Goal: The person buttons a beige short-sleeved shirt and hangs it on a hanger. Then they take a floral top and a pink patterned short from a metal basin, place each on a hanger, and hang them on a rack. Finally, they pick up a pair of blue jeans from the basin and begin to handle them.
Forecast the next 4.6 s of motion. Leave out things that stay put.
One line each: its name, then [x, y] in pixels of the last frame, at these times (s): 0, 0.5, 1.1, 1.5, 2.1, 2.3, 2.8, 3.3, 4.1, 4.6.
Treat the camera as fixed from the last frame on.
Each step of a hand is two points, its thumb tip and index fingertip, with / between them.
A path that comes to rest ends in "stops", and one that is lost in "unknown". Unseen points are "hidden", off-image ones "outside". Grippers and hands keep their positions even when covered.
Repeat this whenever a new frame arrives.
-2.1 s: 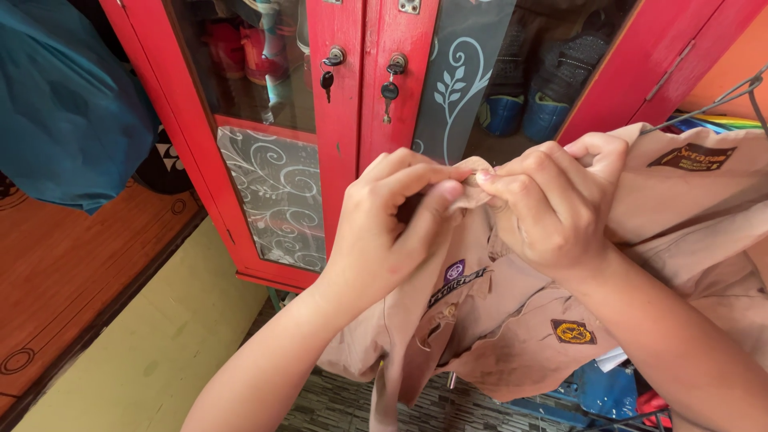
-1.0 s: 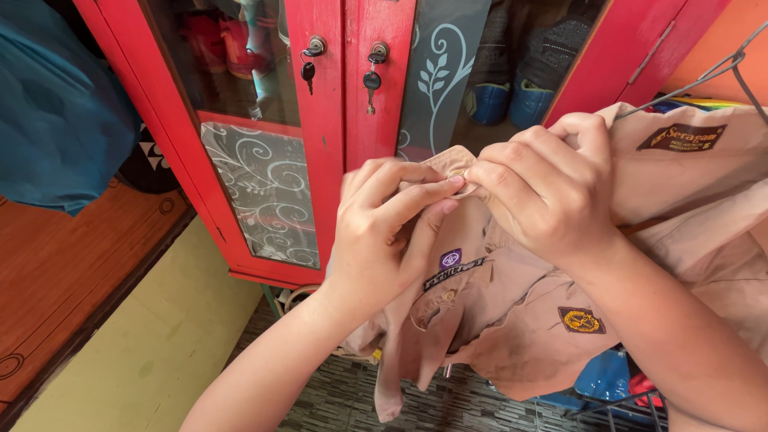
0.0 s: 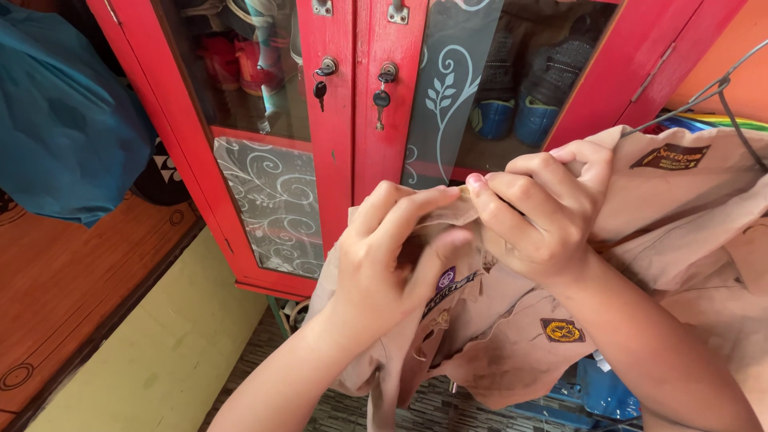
beige short-sleeved uniform shirt: [552, 300] [603, 252] [599, 255] [605, 252] [610, 261] [609, 260] [549, 296] [517, 299] [496, 290] [507, 304]
gray wire hanger: [718, 91] [713, 87] [725, 81] [729, 77] [720, 82] [720, 82] [704, 99] hidden hidden hidden
left hand: [454, 232]/[453, 200] [442, 231]/[453, 217] [444, 207]/[458, 171] [458, 214]/[472, 174] [453, 212]/[463, 167] [460, 211]/[457, 165] [442, 240]/[438, 170] [372, 261]/[365, 229] [262, 225]/[212, 219] [371, 274]/[357, 275]
right hand: [475, 176]/[467, 178] [460, 181]/[464, 190] [479, 183]/[466, 214] [471, 220]/[466, 206] [462, 181]/[475, 160] [464, 170]/[479, 159] [491, 172]/[493, 193] [423, 189]/[459, 171] [432, 173]/[481, 170] [421, 193]/[454, 167]

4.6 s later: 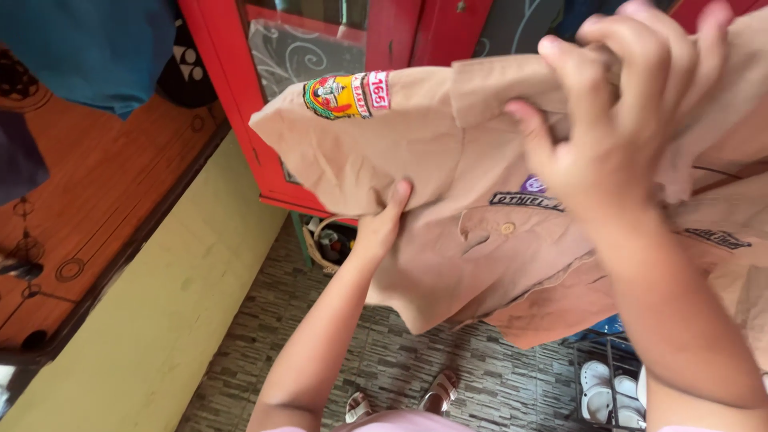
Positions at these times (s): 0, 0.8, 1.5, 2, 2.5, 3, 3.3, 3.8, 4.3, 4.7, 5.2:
beige short-sleeved uniform shirt: [564, 228] [604, 174] [611, 175] [614, 174] [613, 176] [603, 181] [600, 188] [598, 186] [590, 181] [545, 186] [537, 190]
left hand: [405, 191]/[384, 193] [378, 229]/[372, 206] [377, 230]/[368, 199] [379, 230]/[370, 199] [375, 229]/[371, 204] [324, 212]/[342, 192] [325, 198]/[344, 186] [303, 205]/[306, 176] [296, 208]/[282, 186] [348, 207]/[359, 226] [331, 179]/[348, 187]
right hand: [496, 88]/[548, 53] [533, 207]/[622, 204] [535, 209]/[610, 203] [537, 208]/[611, 202] [544, 210]/[613, 208] [569, 220]/[623, 221] [581, 231]/[631, 223] [592, 228]/[643, 218] [566, 226]/[615, 215] [609, 264]/[633, 265] [673, 248]/[645, 232]

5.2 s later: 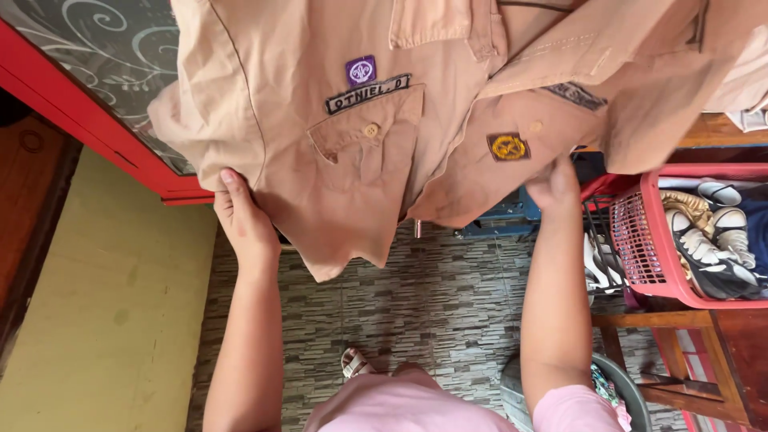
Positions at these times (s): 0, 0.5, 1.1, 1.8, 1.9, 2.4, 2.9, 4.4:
beige short-sleeved uniform shirt: [456, 114] [471, 132] [447, 116] [508, 95] [511, 83] [507, 99] [488, 105] [452, 119]
left hand: [224, 176]/[249, 179] [218, 160]/[243, 179] [250, 193]/[262, 201] outside outside outside outside outside
right hand: [598, 132]/[570, 122] [584, 169]/[574, 161] [542, 214]/[543, 216] [546, 125]/[559, 103] [472, 53]/outside [549, 18]/[600, 38] outside outside

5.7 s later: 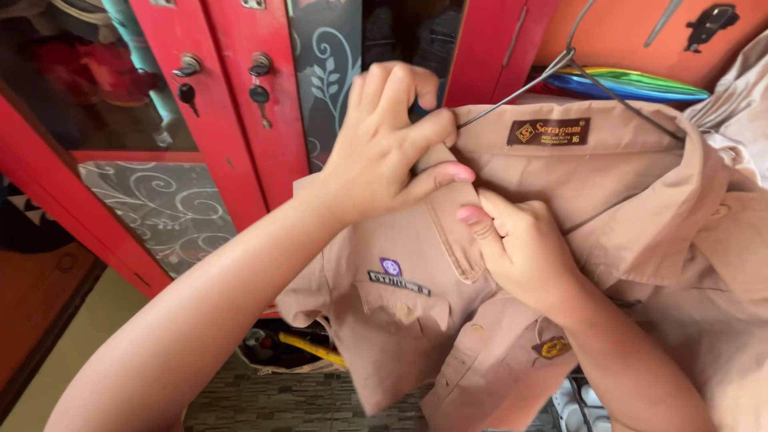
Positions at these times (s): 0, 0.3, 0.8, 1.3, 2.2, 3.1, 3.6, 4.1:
beige short-sleeved uniform shirt: [516, 270] [514, 269] [529, 240] [469, 226] [395, 240] [397, 248] [396, 322] [396, 322]
gray wire hanger: [562, 82] [566, 72] [550, 68] [510, 70] [503, 71] [528, 68] hidden hidden
left hand: [475, 172]/[450, 128] [496, 174]/[462, 107] [501, 177]/[437, 87] [628, 235]/[557, 212] [530, 222]/[519, 211] [498, 262]/[468, 202] [409, 343]/[401, 321] outside/[502, 418]
right hand: [464, 216]/[465, 215] [471, 203]/[470, 206] [447, 223]/[479, 230] [559, 243]/[612, 217] [532, 138]/[564, 158] [558, 126]/[591, 123] [502, 376]/[515, 344] outside

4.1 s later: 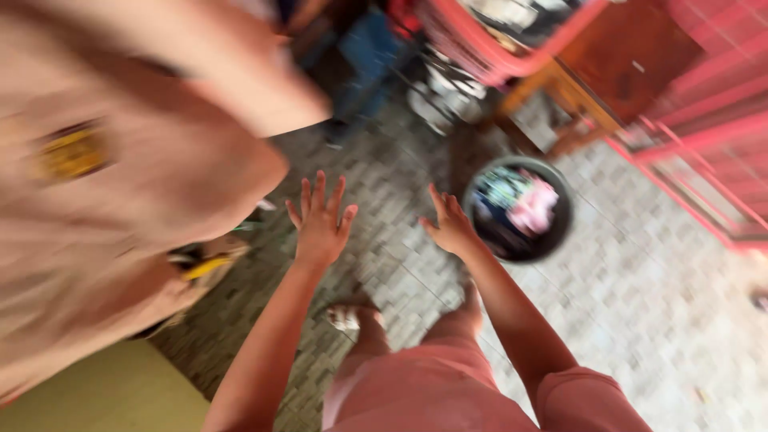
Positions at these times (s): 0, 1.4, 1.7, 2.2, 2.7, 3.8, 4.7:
green and blue floral top: [500, 192] [474, 211] [497, 207] [428, 234] outside outside outside
left hand: [354, 209]/[344, 182] [465, 242]/[462, 234] [489, 237]/[482, 214] [413, 240]/[422, 220] outside outside outside
right hand: [423, 221]/[433, 187] [478, 228]/[478, 226] [497, 240]/[498, 239] [492, 259]/[481, 215] [428, 273]/[394, 278] outside unknown

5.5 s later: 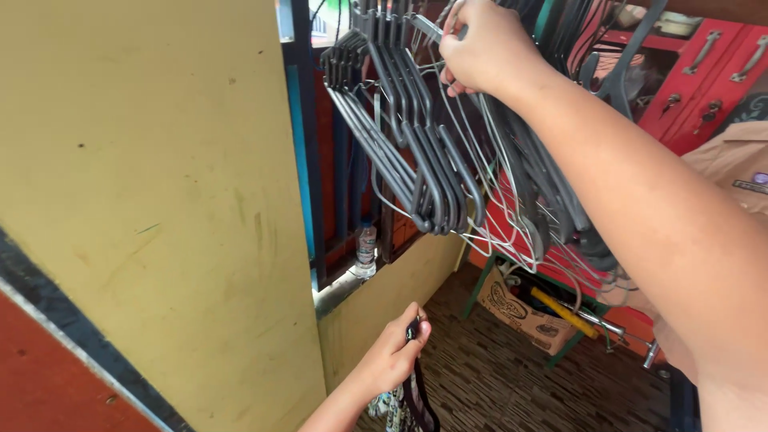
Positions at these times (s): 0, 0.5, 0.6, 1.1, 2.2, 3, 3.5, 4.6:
green and blue floral top: [400, 406] [407, 394] [402, 393] [400, 394] [387, 405] outside outside outside
thin silver wire hanger: [492, 174] [525, 165] [529, 170] [523, 183] [508, 171] outside outside outside
left hand: [427, 324]/[425, 331] [443, 321]/[440, 329] [442, 319]/[439, 327] [440, 318]/[437, 327] [430, 331]/[418, 323] [629, 393]/[603, 368] outside outside
right hand: [457, 41]/[447, 45] [501, 44]/[488, 36] [499, 44]/[489, 34] [484, 39]/[483, 45] outside/[450, 9] outside outside outside

